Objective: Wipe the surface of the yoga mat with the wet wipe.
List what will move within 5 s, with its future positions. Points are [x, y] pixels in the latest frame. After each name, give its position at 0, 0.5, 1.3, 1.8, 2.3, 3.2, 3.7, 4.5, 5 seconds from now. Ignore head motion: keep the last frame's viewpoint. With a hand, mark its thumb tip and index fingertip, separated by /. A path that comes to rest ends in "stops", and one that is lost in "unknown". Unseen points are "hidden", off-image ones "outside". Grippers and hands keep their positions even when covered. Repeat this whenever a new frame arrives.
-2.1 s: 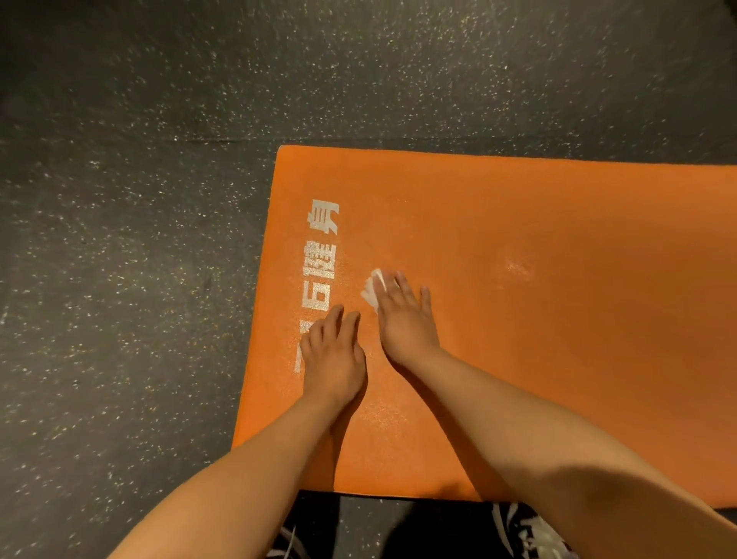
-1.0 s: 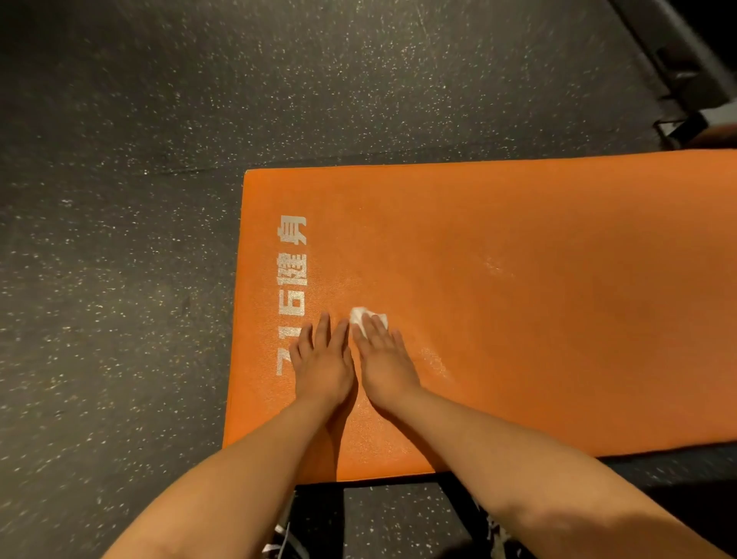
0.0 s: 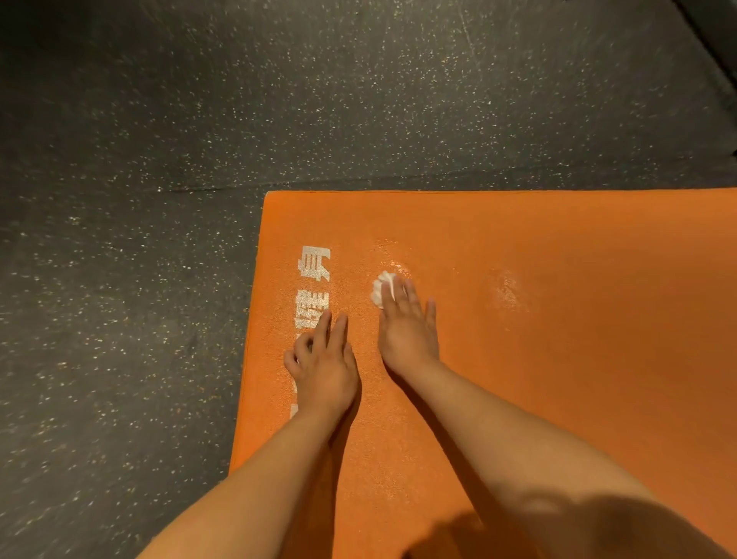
white wet wipe: [386, 289] [392, 280] [385, 244] [353, 240] [353, 245] [364, 205] [372, 212] [384, 379] [426, 494]
left hand: [343, 344]/[339, 315] [347, 327]/[345, 300] [343, 280]/[341, 255] [341, 267]/[340, 242] [337, 269]/[337, 242] [338, 248]/[332, 224] [337, 248]/[329, 224] [370, 403]/[362, 369] [418, 498]/[404, 460]
right hand: [390, 316]/[390, 280] [391, 306]/[396, 272] [380, 269]/[387, 236] [350, 267]/[352, 235] [362, 262]/[359, 235] [369, 229]/[366, 192] [381, 245]/[375, 203] [393, 403]/[371, 368] [433, 510]/[408, 469]

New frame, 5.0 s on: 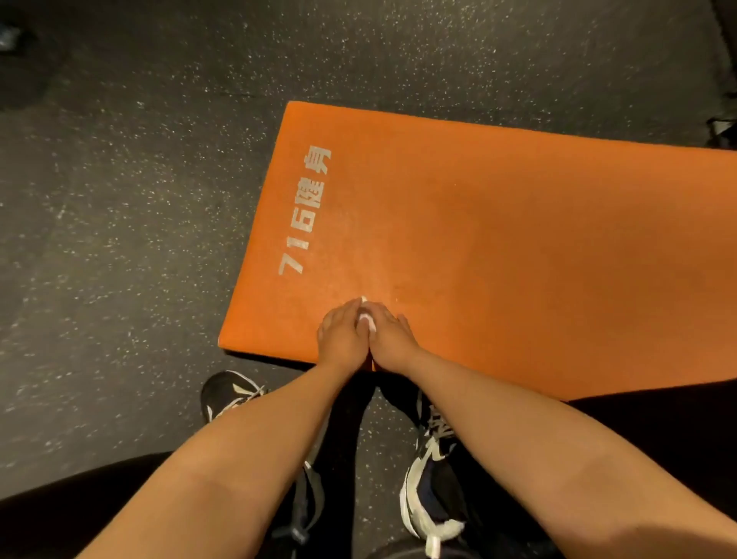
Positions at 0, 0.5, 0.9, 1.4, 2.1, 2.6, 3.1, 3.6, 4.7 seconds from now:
white wet wipe: [367, 319] [396, 326] [378, 338] [381, 343] [361, 334] [398, 327] [402, 314] [418, 335] [415, 315]
orange yoga mat: [518, 256] [518, 256] [518, 256] [518, 256] [518, 256] [518, 256] [539, 263] [557, 263] [540, 257]
left hand: [360, 316]/[357, 299] [387, 352]/[393, 318] [372, 358]/[372, 327] [365, 361]/[380, 335] [378, 355]/[370, 328] [397, 343]/[398, 315] [398, 329]/[400, 301] [413, 351]/[417, 323] [417, 333]/[422, 308]
right hand: [370, 328]/[359, 304] [401, 354]/[405, 325] [403, 365]/[407, 333] [404, 364]/[405, 335] [405, 358]/[407, 329] [416, 342]/[412, 320] [424, 339]/[421, 316] [435, 354]/[439, 325] [436, 336]/[437, 315]

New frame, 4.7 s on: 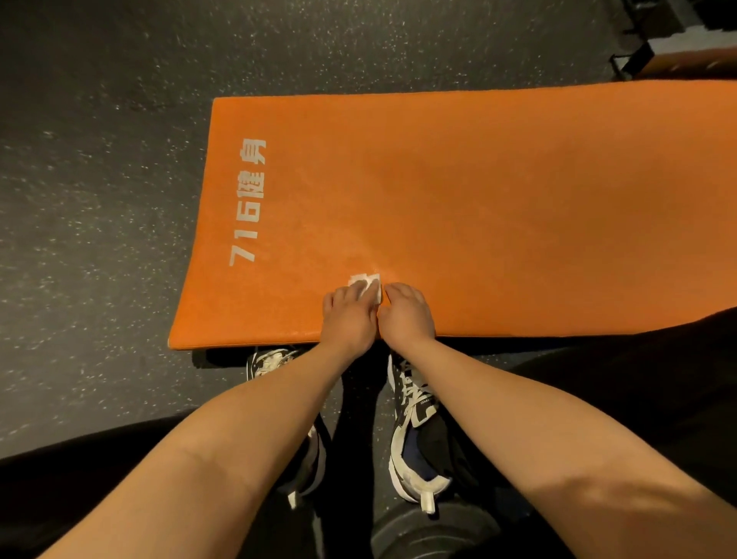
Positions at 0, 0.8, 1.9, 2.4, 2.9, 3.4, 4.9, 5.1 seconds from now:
white wet wipe: [366, 287] [365, 286] [366, 308] [366, 316] [373, 314] [379, 310] [397, 288] [372, 291]
orange yoga mat: [481, 212] [481, 211] [492, 214] [489, 215] [489, 214] [495, 214] [508, 207] [501, 212]
left hand: [371, 304]/[373, 280] [368, 302]/[369, 282] [372, 329]/[370, 300] [357, 338]/[359, 314] [357, 344]/[359, 317] [358, 333]/[357, 322] [362, 319]/[366, 318] [359, 317]/[359, 318]
right hand: [389, 303]/[389, 283] [386, 304]/[389, 287] [398, 321]/[398, 302] [376, 329]/[368, 303] [392, 332]/[381, 304] [396, 336]/[386, 308] [410, 310]/[404, 289] [373, 314]/[370, 277]

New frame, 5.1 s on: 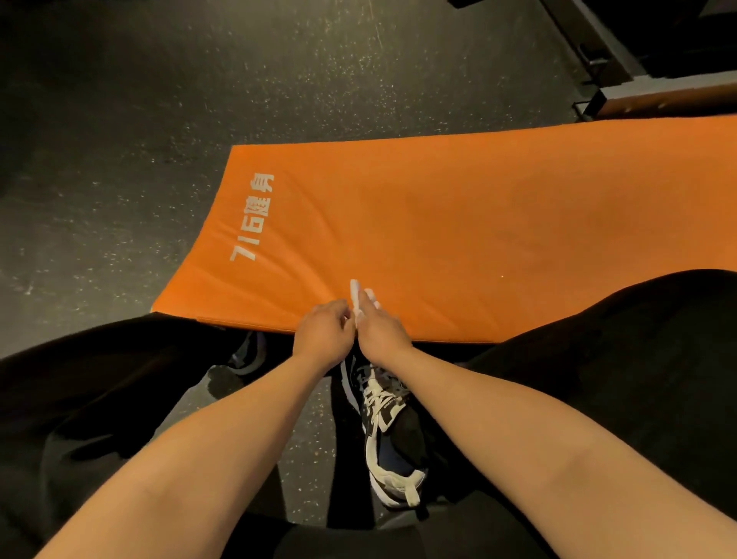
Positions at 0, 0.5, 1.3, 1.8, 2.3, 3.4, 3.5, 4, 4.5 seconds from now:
white wet wipe: [362, 300] [353, 288] [379, 279] [386, 302] [372, 314] [358, 293] [367, 298] [366, 309] [361, 279]
orange yoga mat: [474, 231] [453, 232] [452, 232] [452, 232] [467, 233] [474, 229] [473, 232] [464, 238] [442, 240]
left hand: [349, 322]/[349, 323] [336, 302]/[337, 296] [339, 307]/[334, 291] [353, 324]/[348, 306] [352, 330]/[351, 322] [344, 312]/[342, 320] [344, 321]/[343, 327] [354, 326]/[354, 311] [349, 300]/[347, 286]
right hand: [362, 319]/[360, 288] [354, 307]/[355, 286] [381, 301]/[386, 277] [378, 322]/[386, 296] [373, 338]/[374, 309] [365, 305]/[365, 295] [373, 309]/[377, 297] [369, 319]/[360, 308] [366, 293]/[364, 276]

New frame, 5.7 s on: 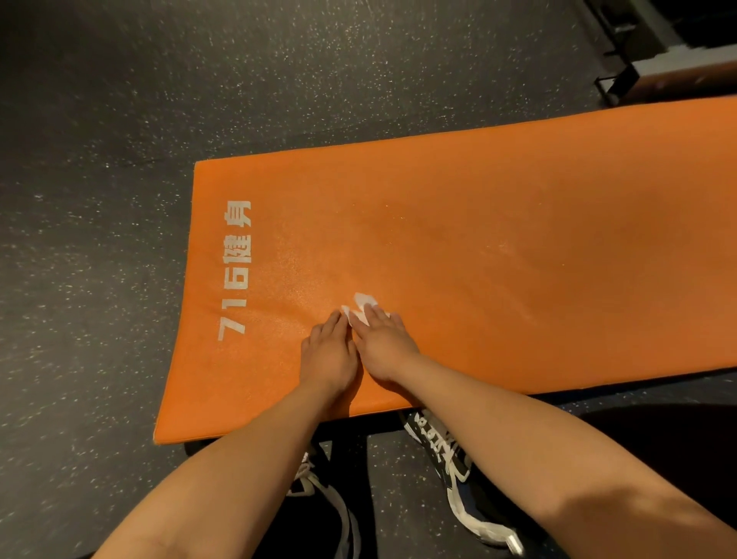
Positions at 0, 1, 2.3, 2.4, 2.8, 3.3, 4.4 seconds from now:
white wet wipe: [364, 309] [366, 299] [381, 271] [392, 273] [402, 288] [378, 297] [371, 254]
left hand: [349, 336]/[344, 310] [348, 326]/[345, 305] [359, 302]/[355, 276] [361, 305]/[357, 281] [368, 321]/[363, 298] [371, 320]/[366, 298] [353, 284]/[351, 264]
right hand: [360, 334]/[355, 309] [371, 316]/[368, 292] [388, 291]/[381, 264] [394, 295]/[392, 267] [402, 311]/[401, 282] [377, 319]/[375, 292] [374, 277]/[370, 246]

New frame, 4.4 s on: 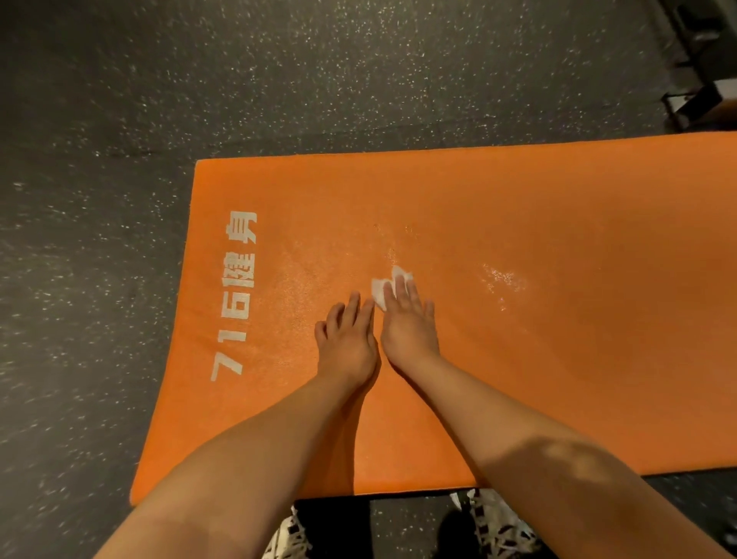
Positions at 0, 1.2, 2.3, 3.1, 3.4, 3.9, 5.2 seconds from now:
white wet wipe: [390, 288] [403, 256] [361, 265] [410, 224] [372, 237] [385, 194] [351, 158]
left hand: [368, 325]/[367, 298] [344, 307]/[339, 276] [342, 290]/[340, 263] [342, 269]/[333, 243] [339, 268]/[335, 243] [335, 236]/[334, 217] [325, 201]/[315, 179]
right hand: [392, 316]/[390, 279] [407, 283]/[409, 246] [359, 291]/[353, 263] [406, 255]/[409, 216] [379, 263]/[369, 226] [387, 221]/[381, 185] [369, 191]/[344, 153]

